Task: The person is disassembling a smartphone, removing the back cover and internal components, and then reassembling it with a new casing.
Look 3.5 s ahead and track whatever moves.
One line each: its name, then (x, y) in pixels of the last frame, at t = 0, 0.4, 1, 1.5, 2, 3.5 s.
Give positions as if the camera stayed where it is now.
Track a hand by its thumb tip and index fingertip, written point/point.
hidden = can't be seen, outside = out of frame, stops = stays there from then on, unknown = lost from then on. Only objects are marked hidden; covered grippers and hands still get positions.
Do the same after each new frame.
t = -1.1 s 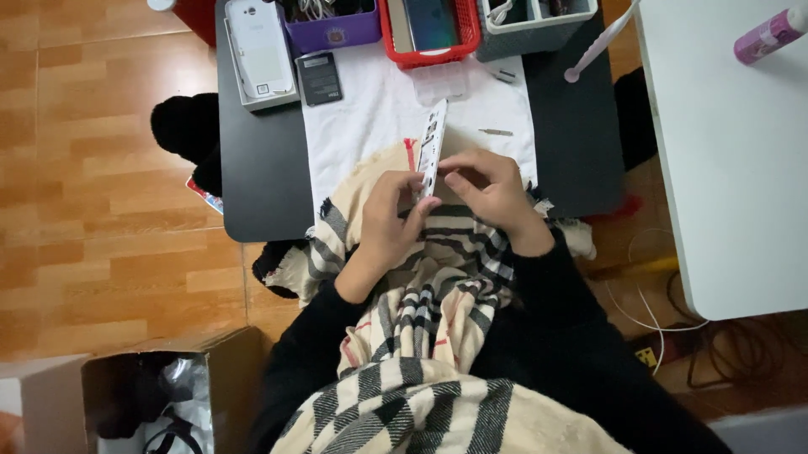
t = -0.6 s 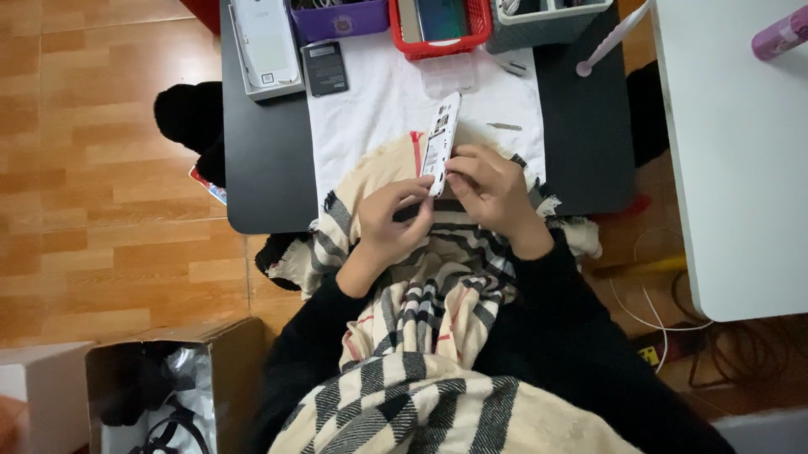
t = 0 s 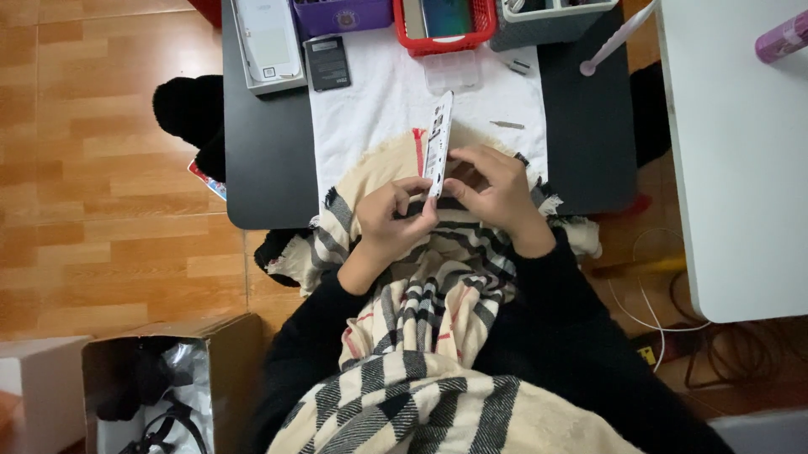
left hand: (434, 194)/(401, 217) (433, 196)/(401, 218) (437, 196)/(407, 221) (439, 199)/(411, 223) (436, 197)/(411, 212) (424, 167)/(391, 124)
right hand: (436, 177)/(445, 152) (434, 186)/(446, 167) (440, 191)/(445, 167) (440, 195)/(446, 166) (442, 199)/(436, 163) (458, 168)/(456, 130)

